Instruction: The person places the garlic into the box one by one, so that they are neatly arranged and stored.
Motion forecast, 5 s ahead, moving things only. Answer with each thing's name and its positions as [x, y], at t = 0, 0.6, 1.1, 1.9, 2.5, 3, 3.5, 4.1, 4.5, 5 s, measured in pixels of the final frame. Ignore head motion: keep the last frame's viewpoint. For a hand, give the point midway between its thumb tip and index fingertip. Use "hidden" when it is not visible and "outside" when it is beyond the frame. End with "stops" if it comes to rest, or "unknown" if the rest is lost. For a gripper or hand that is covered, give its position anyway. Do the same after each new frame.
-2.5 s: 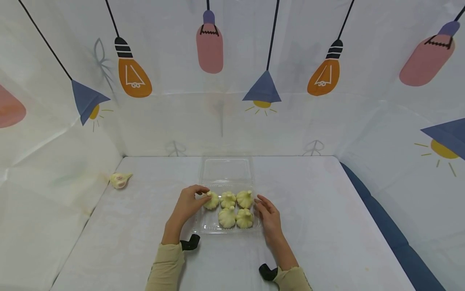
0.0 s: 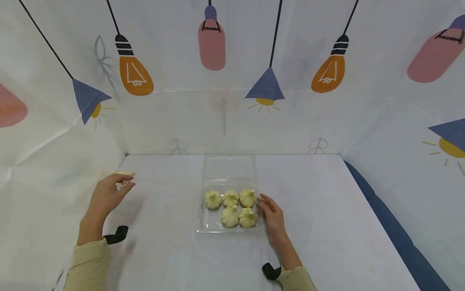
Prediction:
garlic bulb: [122, 177] [122, 177] [120, 178] [123, 177] [127, 177] [128, 179] [129, 181] [132, 181] [137, 181] [142, 184]
left hand: [130, 183] [120, 176] [118, 176] [121, 177] [122, 178] [120, 180] [121, 178] [124, 178] [128, 177] [133, 180]

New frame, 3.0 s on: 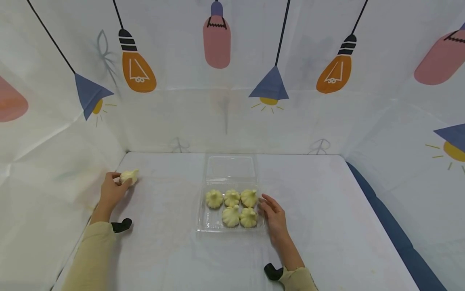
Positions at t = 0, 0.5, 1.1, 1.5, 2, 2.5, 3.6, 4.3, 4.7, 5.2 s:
garlic bulb: [129, 177] [131, 179] [134, 179] [139, 179] [144, 182] [146, 186] [171, 204] [187, 204] [194, 205] [201, 207]
left hand: [121, 178] [123, 175] [125, 175] [129, 175] [135, 178] [136, 181] [165, 199] [183, 200] [190, 202] [197, 204]

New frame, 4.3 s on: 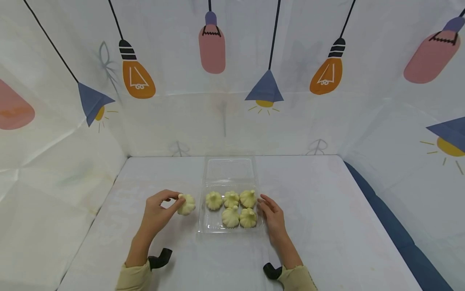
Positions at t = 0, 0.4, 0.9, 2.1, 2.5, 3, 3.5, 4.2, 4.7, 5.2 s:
garlic bulb: [186, 205] [193, 205] [200, 207] [211, 213] [213, 215] stops
left hand: [182, 201] [189, 203] [196, 205] [209, 211] stops

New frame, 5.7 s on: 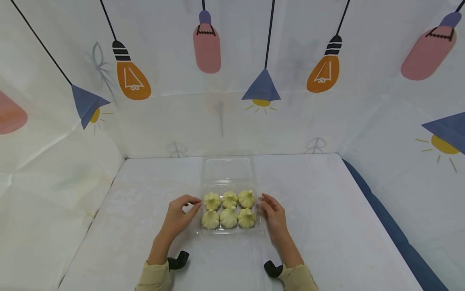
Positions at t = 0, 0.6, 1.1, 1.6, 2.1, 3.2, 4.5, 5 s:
clear plastic clamshell box: [229, 198] [229, 198] [229, 198] [229, 198] [229, 199] [229, 186] [228, 197] [228, 198]
left hand: [199, 206] [193, 192] [191, 181] [195, 175] [198, 174] [197, 167] [189, 180] [192, 188]
right hand: [263, 200] [268, 188] [267, 177] [261, 171] [257, 171] [258, 161] [261, 171] [261, 181]

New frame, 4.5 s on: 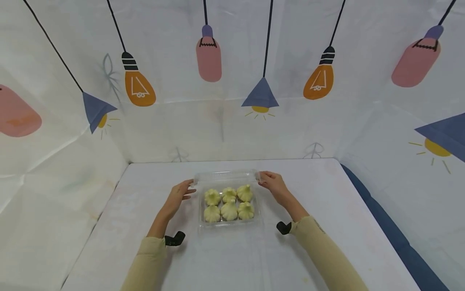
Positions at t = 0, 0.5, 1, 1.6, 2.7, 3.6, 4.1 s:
left hand: [191, 182] [194, 189] [195, 201] [197, 212] stops
right hand: [260, 174] [260, 183] [260, 198] [260, 209] stops

